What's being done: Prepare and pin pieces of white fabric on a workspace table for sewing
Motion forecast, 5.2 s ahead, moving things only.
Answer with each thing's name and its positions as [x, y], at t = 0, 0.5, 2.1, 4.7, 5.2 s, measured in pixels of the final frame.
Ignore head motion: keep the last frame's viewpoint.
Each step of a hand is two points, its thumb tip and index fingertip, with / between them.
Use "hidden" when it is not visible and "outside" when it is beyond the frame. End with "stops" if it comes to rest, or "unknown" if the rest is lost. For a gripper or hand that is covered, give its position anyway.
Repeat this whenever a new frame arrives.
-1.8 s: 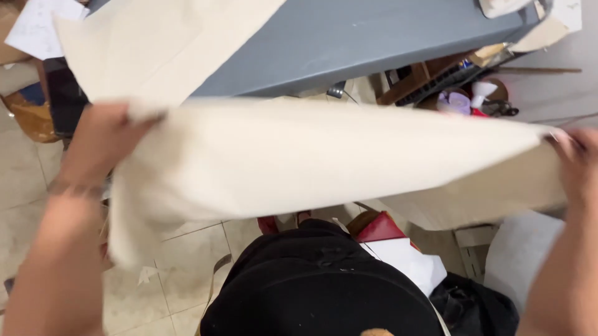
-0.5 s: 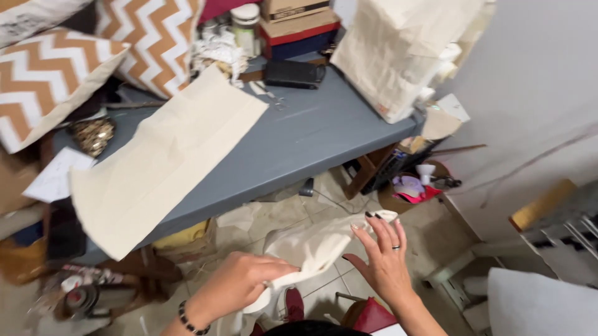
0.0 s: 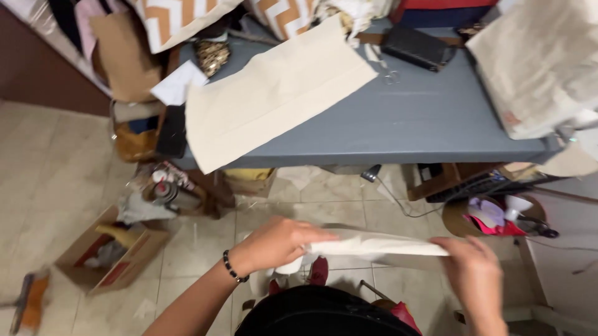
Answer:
long cream fabric with ragged edges: [369, 246] [365, 228] [368, 196] [395, 227] [378, 219]
left hand: [303, 241]/[336, 239] [259, 234]/[255, 231] [369, 149]/[366, 127] [263, 165]/[258, 167] unknown
right hand: [445, 256]/[436, 241] [477, 221]/[467, 213] [368, 258]/[366, 229] unknown

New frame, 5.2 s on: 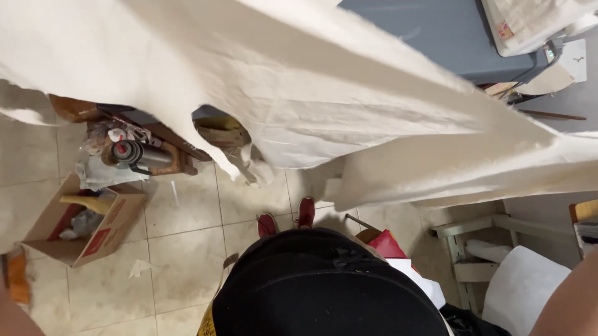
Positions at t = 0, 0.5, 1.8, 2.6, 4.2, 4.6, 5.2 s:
long cream fabric with ragged edges: [388, 146] [384, 131] [395, 113] [252, 94] [320, 146] [380, 138] [359, 16]

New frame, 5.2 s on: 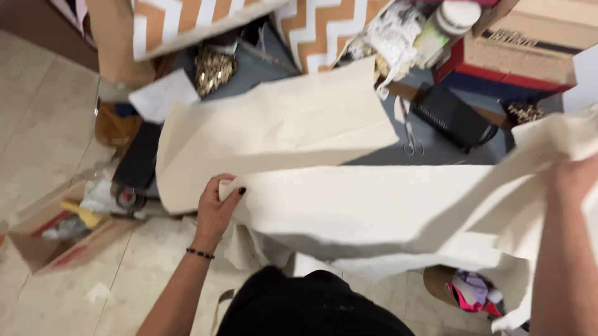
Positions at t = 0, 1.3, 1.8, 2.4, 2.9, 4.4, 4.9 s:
long cream fabric with ragged edges: [392, 210] [399, 169] stops
narrow cream fabric strip: [276, 121] [294, 146] [287, 34] [277, 102] [286, 151] [254, 13] [247, 84]
wide cream fabric panel: [299, 151] [299, 151] [299, 151] [299, 151] [299, 151] [346, 54] [316, 74]
left hand: [244, 192]/[235, 182] [195, 138]/[217, 117] [187, 26]/[160, 25] [181, 80]/[165, 77] [219, 139]/[214, 113] outside [127, 116]/[118, 110]
right hand: [554, 148]/[581, 134] [410, 177]/[406, 159] [383, 22]/[377, 20] [404, 58]/[397, 55] [354, 100]/[351, 88] unknown

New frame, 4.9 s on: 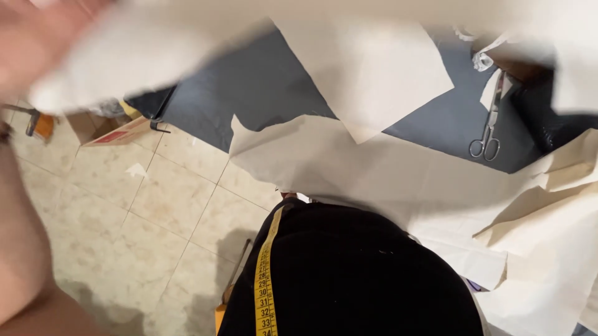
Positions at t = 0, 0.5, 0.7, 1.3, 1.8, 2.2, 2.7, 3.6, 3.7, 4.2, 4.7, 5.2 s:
narrow cream fabric strip: [280, 11] [392, 192] [375, 192] [371, 191] [368, 187] [349, 181] [348, 182] [347, 180] [346, 179] [357, 185] stops
wide cream fabric panel: [369, 70] [369, 70] [369, 70] [341, 45] [316, 48] stops
left hand: [105, 43]/[93, 33] [252, 126]/[237, 133] [248, 135]/[242, 133] [243, 145]/[237, 143] [237, 136]/[234, 132] [221, 125]/[218, 123] [217, 122]/[208, 128] [217, 122]/[210, 124] [218, 122]/[212, 123] [226, 124]/[222, 127] [224, 125]/[217, 123] [226, 123]/[220, 123]

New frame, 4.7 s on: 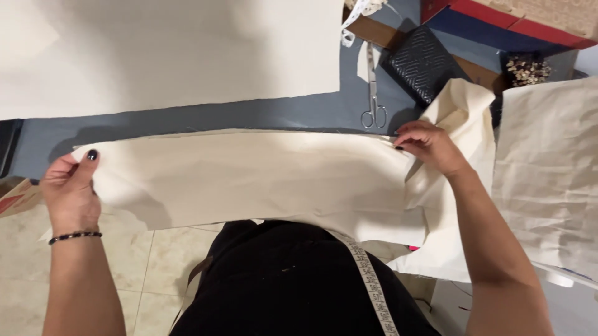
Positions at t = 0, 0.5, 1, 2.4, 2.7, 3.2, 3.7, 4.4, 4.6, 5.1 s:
long cream fabric with ragged edges: [444, 210] [444, 210] [440, 258] [412, 231] [424, 226] [392, 235] [360, 242] stops
narrow cream fabric strip: [252, 179] [258, 181] [255, 209] [271, 178] [269, 177] [274, 169] [263, 169] [262, 166] [270, 169] [275, 165]
left hand: [92, 155]/[81, 156] [93, 153]/[85, 154] [70, 182]/[63, 177] [108, 125]/[101, 114] [110, 123]/[105, 114] [121, 109]/[110, 96] [138, 104]/[124, 98] [107, 209]/[121, 198] [119, 205]/[134, 200] [151, 216]/[160, 201]
right hand: [399, 148]/[395, 144] [397, 153]/[402, 152] [428, 191]/[429, 186] [423, 167]/[430, 166] [415, 163]/[420, 157] unknown

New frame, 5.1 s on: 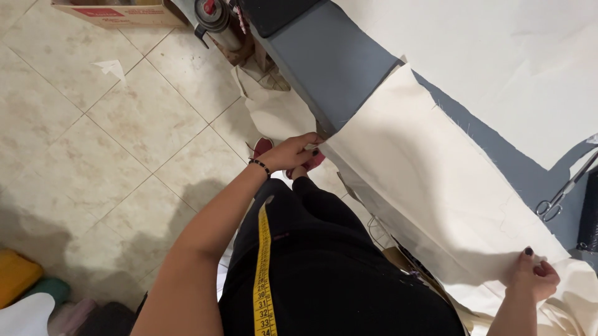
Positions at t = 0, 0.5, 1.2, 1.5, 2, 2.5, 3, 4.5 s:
narrow cream fabric strip: [439, 187] [423, 192] [443, 191] [445, 193] [415, 178] [427, 173] [424, 173] [440, 194]
left hand: [310, 153]/[323, 143] [296, 170]/[300, 164] [329, 152]/[326, 156] [339, 149]/[322, 157] [301, 111]/[298, 111] [307, 89]/[290, 100] [313, 93]/[295, 98] [336, 115]/[322, 103]
right hand: [529, 249]/[542, 264] [528, 248]/[542, 263] [531, 251]/[542, 266] [533, 256]/[533, 268] [522, 259]/[534, 266] [532, 268]/[526, 263] [520, 261]/[523, 271] [512, 259]/[518, 267]

